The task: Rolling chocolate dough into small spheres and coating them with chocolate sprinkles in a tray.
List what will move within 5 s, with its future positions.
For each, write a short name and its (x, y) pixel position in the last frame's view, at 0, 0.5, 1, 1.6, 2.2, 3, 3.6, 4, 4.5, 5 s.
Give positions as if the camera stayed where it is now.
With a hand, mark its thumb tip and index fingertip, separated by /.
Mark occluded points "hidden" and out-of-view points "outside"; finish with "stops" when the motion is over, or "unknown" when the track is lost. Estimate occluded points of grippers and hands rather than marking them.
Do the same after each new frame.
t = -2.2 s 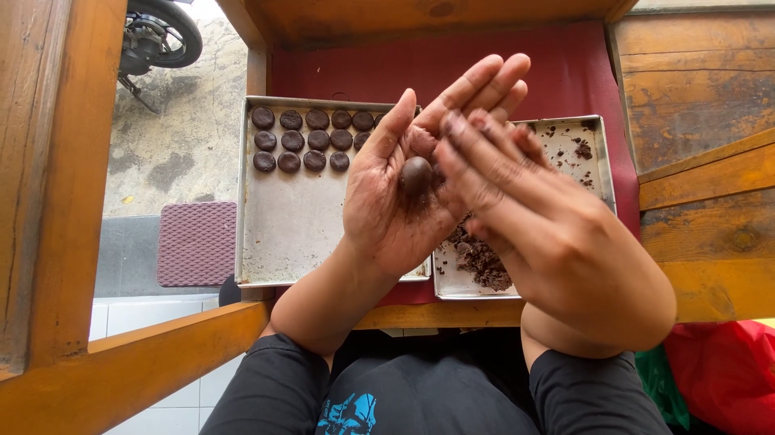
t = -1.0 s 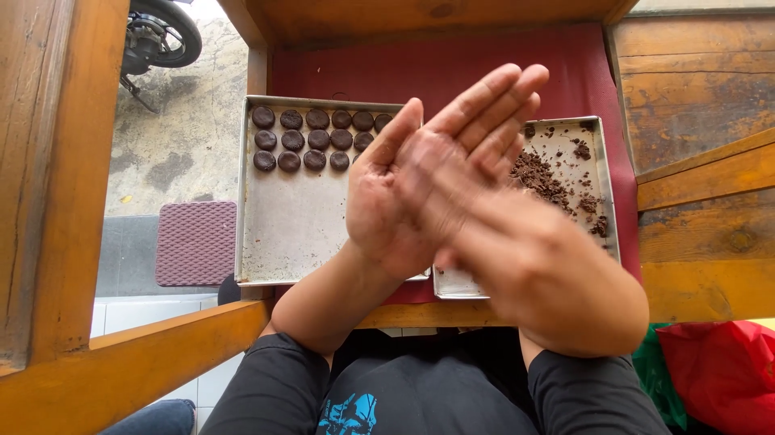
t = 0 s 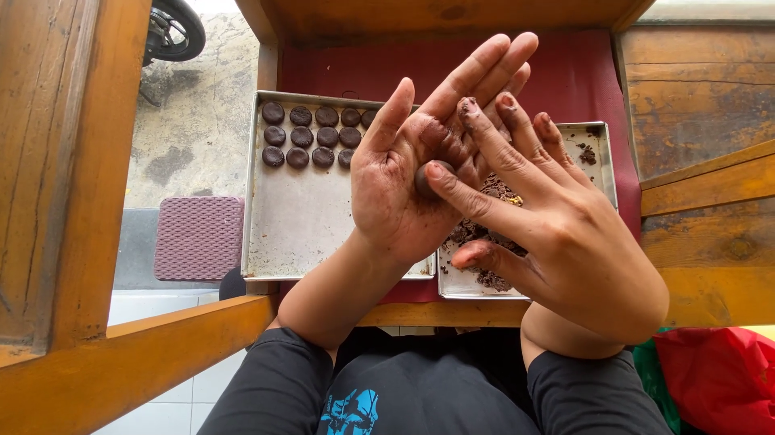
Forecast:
smooth chocolate dough ball: (429, 181) (431, 172) (416, 175) (420, 181) (420, 179) (419, 172) (415, 170) (407, 182) (411, 178) (418, 169)
left hand: (410, 83)/(502, 43) (407, 74)/(495, 38) (396, 71)/(485, 30) (397, 72)/(483, 34) (395, 75)/(487, 35) (400, 78)/(486, 31) (394, 76)/(480, 22) (386, 73)/(481, 20) (387, 69)/(469, 12) (373, 71)/(457, 7)
right hand: (454, 260)/(428, 173) (460, 254)/(424, 170) (462, 257)/(423, 164) (455, 281)/(424, 167) (454, 257)/(420, 170) (449, 262)/(426, 151) (424, 271)/(383, 171) (436, 269)/(400, 154) (447, 288)/(409, 151) (433, 288)/(389, 174)

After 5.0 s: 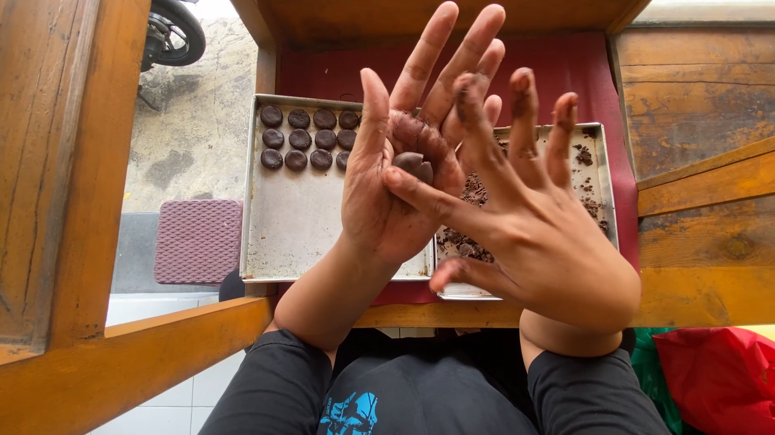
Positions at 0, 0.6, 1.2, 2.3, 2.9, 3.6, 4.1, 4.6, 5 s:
smooth chocolate dough ball: hidden (388, 180) hidden (409, 183) (394, 186) (383, 194) (392, 202) stops
left hand: (366, 74)/(449, 11) (345, 74)/(431, 4) (369, 96)/(406, 5) (381, 73)/(455, 9) (326, 92)/(319, 27) (333, 99)/(337, 45) (371, 123)/(386, 59) (414, 156)/(430, 76) (412, 157)/(433, 80)
right hand: (428, 288)/(384, 176) (461, 205)/(439, 178) (441, 220)/(409, 172) (441, 183)/(432, 110) (405, 179)/(394, 168) (398, 187)/(387, 185) (522, 147)/(515, 129) (522, 144)/(484, 136) (524, 139)/(503, 133)

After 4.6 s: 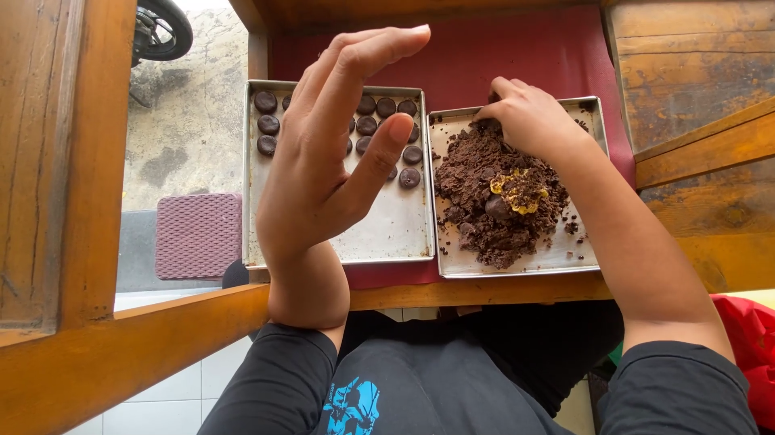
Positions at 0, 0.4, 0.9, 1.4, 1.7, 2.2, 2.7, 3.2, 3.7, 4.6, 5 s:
crumbly chocolate dough lump: hidden (502, 118) (513, 124) (531, 135) (532, 138) (528, 188) (516, 205) (569, 167) (447, 159) (448, 160) (461, 159)
left hand: (406, 122)/(419, 42) (404, 123)/(423, 46) (412, 125)/(430, 49) (416, 125)/(434, 51) (417, 125)/(434, 53) (410, 127)/(429, 53) (422, 134)/(441, 61) (442, 98)/(464, 16) (438, 70)/(513, 56) (462, 70)/(549, 62) (477, 84)/(550, 80)
right hand: (516, 122)/(477, 115) (518, 116)/(496, 111) (522, 120)/(508, 121) (531, 148)/(524, 129) (529, 144)/(530, 127) (529, 195)/(520, 179) (526, 210)/(514, 195) (579, 183)/(579, 158) (453, 143)/(435, 134) (475, 163)/(430, 135) (468, 134)/(451, 136)

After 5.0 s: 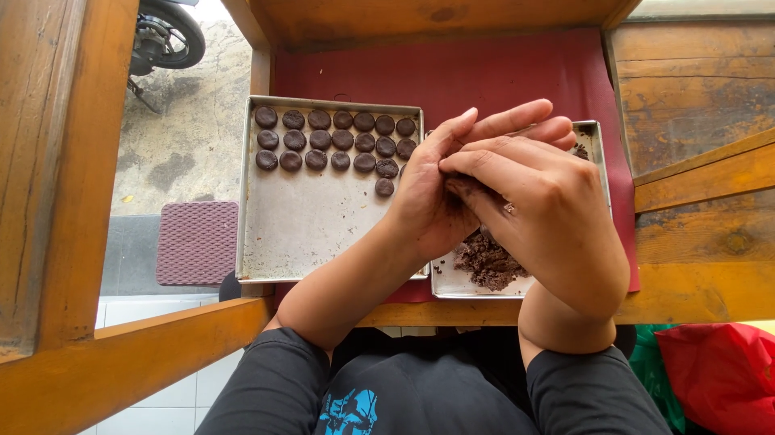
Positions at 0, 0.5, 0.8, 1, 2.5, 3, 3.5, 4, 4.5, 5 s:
crumbly chocolate dough lump: (458, 187) (444, 185) (434, 172) (441, 174) (444, 196) (458, 204) (438, 191) (456, 189) (443, 181) (431, 194)
left hand: (474, 114)/(548, 111) (452, 102)/(514, 94) (429, 92)/(465, 74) (434, 90)/(484, 70) (457, 114)/(525, 86) (466, 120)/(532, 97) (445, 111)/(512, 77) (484, 125)/(508, 78) (452, 102)/(497, 66) (422, 106)/(493, 65)
right hand: (464, 162)/(448, 164) (439, 155)/(437, 151) (571, 139)/(576, 135) (578, 147)/(568, 129) (470, 174)/(439, 174) (488, 191)/(452, 180) (472, 191)/(422, 173) (465, 170)/(447, 181) (567, 157)/(549, 139) (447, 182)/(419, 177)

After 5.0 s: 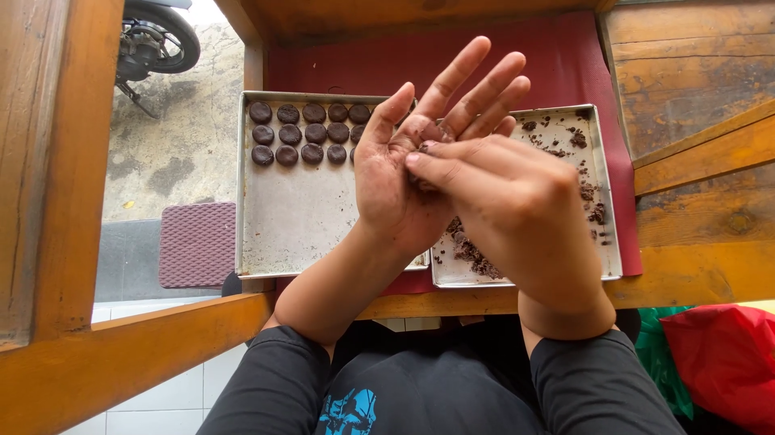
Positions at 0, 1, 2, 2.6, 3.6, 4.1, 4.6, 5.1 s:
crumbly chocolate dough lump: (425, 178) (421, 194) (428, 183) (427, 192) (415, 190) (423, 187) (412, 202) (404, 194)
left hand: (412, 88)/(483, 45) (419, 96)/(489, 47) (396, 90)/(473, 37) (426, 93)/(502, 52) (407, 94)/(486, 47) (403, 95)/(485, 44) (407, 91)/(490, 46) (395, 89)/(471, 39)
right hand: (440, 164)/(412, 160) (431, 188)/(414, 185) (432, 172)/(420, 171) (453, 182)/(420, 159) (422, 187)/(404, 182) (430, 183)/(395, 189) (422, 205)/(405, 195) (426, 208)/(396, 185)

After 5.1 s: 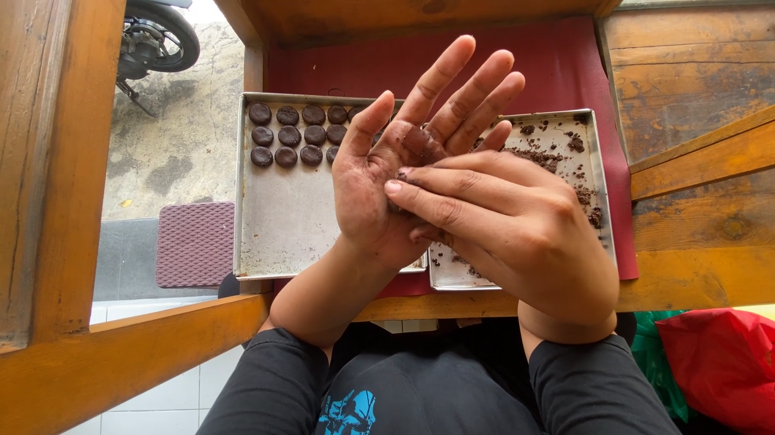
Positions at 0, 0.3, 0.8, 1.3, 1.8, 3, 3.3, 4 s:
crumbly chocolate dough lump: (402, 198) (404, 204) (416, 200) (404, 193) (401, 186) (409, 188) (412, 179) (405, 190)
right hand: (423, 213)/(394, 190) (412, 218)/(393, 208) (424, 195)/(395, 195) (418, 185)/(396, 173) (412, 181)/(393, 168) (429, 174)/(392, 157) (426, 186)/(386, 176) (409, 182)/(392, 179)

